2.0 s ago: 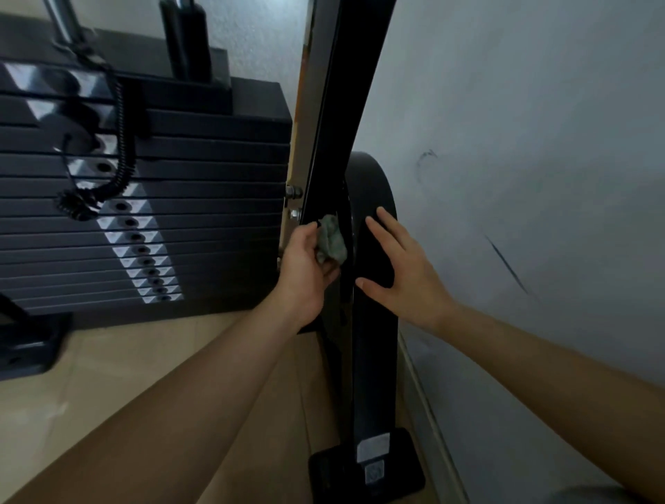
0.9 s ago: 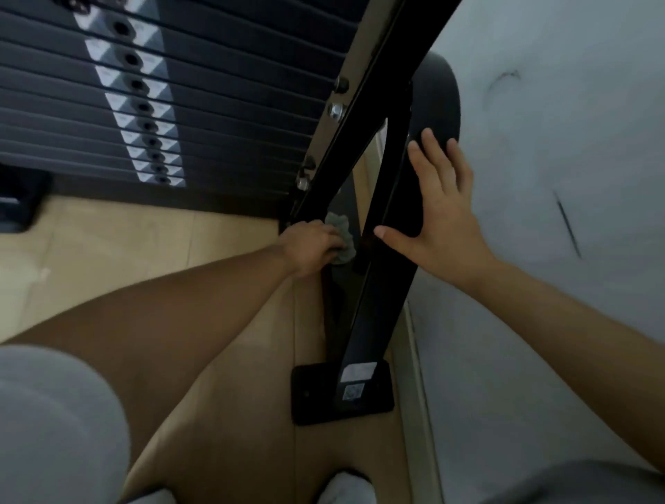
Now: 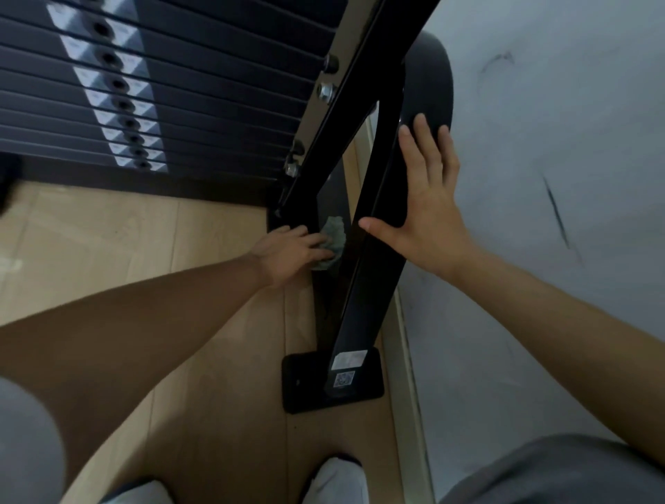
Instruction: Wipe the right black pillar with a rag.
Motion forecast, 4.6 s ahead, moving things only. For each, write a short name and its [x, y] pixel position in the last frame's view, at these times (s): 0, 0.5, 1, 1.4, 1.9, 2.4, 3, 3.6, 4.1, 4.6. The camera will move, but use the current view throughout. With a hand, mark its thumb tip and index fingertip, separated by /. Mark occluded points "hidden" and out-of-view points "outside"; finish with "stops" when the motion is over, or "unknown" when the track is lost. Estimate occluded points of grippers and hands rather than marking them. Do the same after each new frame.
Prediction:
gray-green rag: [330, 242] [329, 252] [287, 224] [301, 193] [338, 142] [378, 68] outside outside outside outside
left hand: [296, 260]/[336, 246] [309, 270]/[328, 260] [280, 221]/[288, 220] [304, 198]/[306, 194] [346, 137]/[337, 143] [390, 55]/[365, 65] outside outside outside outside
right hand: [361, 216]/[410, 131] [361, 218]/[409, 131] [360, 217]/[407, 130] [360, 220]/[406, 132] [362, 221]/[406, 130] [364, 220]/[408, 128] [381, 198]/[400, 136] outside outside outside

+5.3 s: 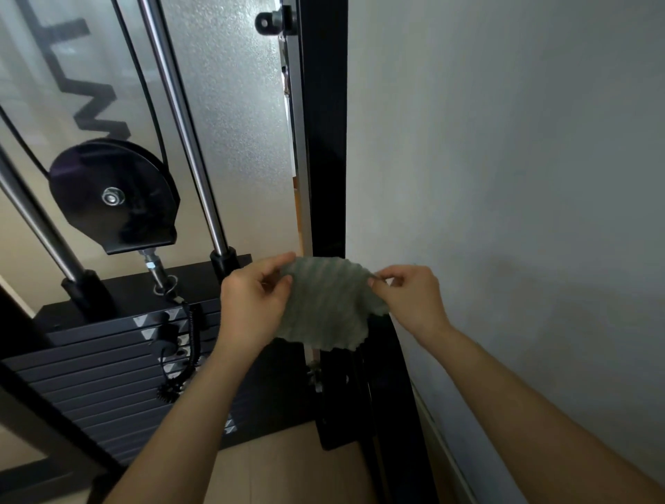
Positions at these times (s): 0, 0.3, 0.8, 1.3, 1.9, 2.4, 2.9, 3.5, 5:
gray-green rag: [325, 302] [325, 282] [329, 258] [325, 206] [318, 69] outside outside outside hidden
left hand: [285, 275]/[290, 252] [302, 263]/[290, 231] [310, 241]/[301, 207] [312, 172]/[304, 145] outside outside outside outside unknown
right hand: [368, 278]/[369, 280] [345, 265]/[350, 230] [345, 237]/[348, 208] [335, 190]/[344, 141] [336, 44]/outside outside outside outside unknown

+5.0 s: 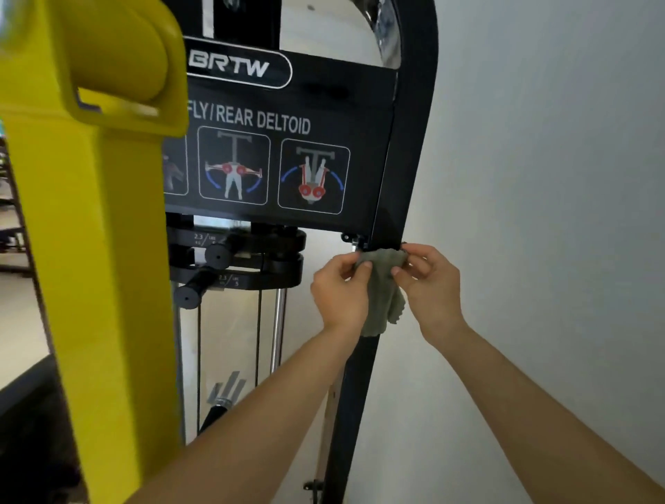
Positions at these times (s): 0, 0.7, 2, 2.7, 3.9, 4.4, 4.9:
gray-green rag: [381, 289] [353, 463] outside outside outside outside outside
left hand: [365, 262]/[364, 255] [338, 440]/[333, 428] outside outside outside outside outside
right hand: [393, 272]/[401, 250] [382, 408]/[377, 393] outside outside outside outside outside

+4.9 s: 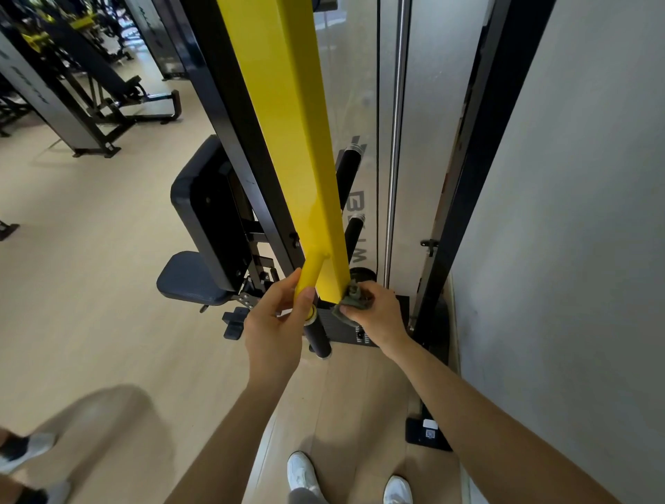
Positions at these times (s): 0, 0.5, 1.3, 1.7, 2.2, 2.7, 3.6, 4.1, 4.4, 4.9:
gray-green rag: [354, 299] [344, 281] [342, 292] [342, 236] [330, 205] [298, 163] outside outside outside [307, 173]
left hand: [304, 287]/[299, 269] [303, 288]/[297, 269] [300, 283]/[293, 265] [306, 284]/[304, 267] [311, 227]/[298, 201] [268, 158]/[270, 155] outside outside outside [281, 164]/[282, 154]
right hand: [338, 308]/[351, 292] [336, 292]/[344, 269] [325, 299]/[343, 282] [333, 249]/[352, 216] [318, 214]/[335, 178] [315, 160]/[328, 120] outside outside outside [314, 188]/[329, 168]

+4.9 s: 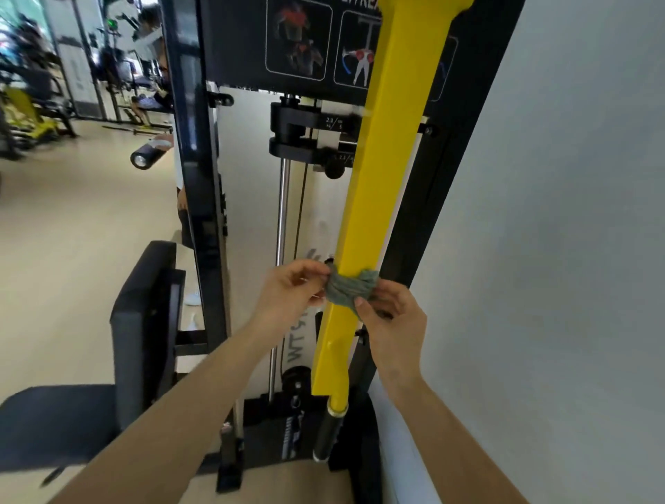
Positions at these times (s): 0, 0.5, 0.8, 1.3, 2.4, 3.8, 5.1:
gray-green rag: [350, 288] [341, 328] [340, 307] [338, 341] outside outside [59, 261]
left hand: [320, 281]/[330, 274] [324, 330]/[325, 314] [329, 313]/[331, 286] [319, 359]/[323, 358] outside outside [45, 248]/[47, 250]
right hand: [358, 299]/[370, 284] [340, 339]/[352, 328] [341, 322]/[356, 304] [329, 352]/[326, 339] outside outside [72, 273]/[76, 274]

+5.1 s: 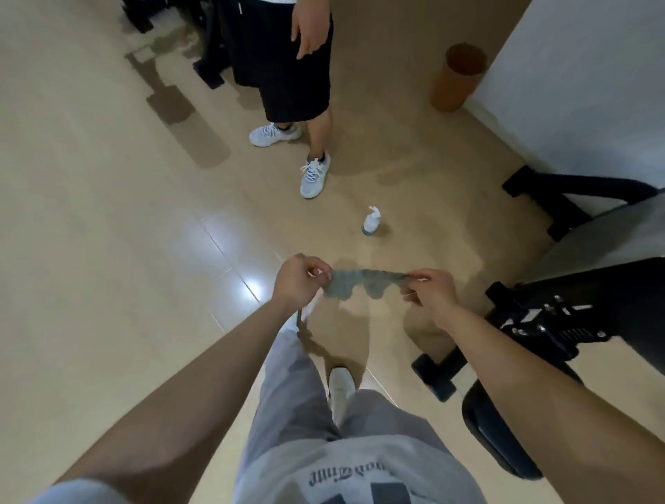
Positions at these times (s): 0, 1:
gray-green rag: [364, 282] [381, 191]
left hand: [318, 280]/[331, 281] [360, 181]/[362, 183]
right hand: [405, 285]/[404, 280] [393, 205]/[392, 206]

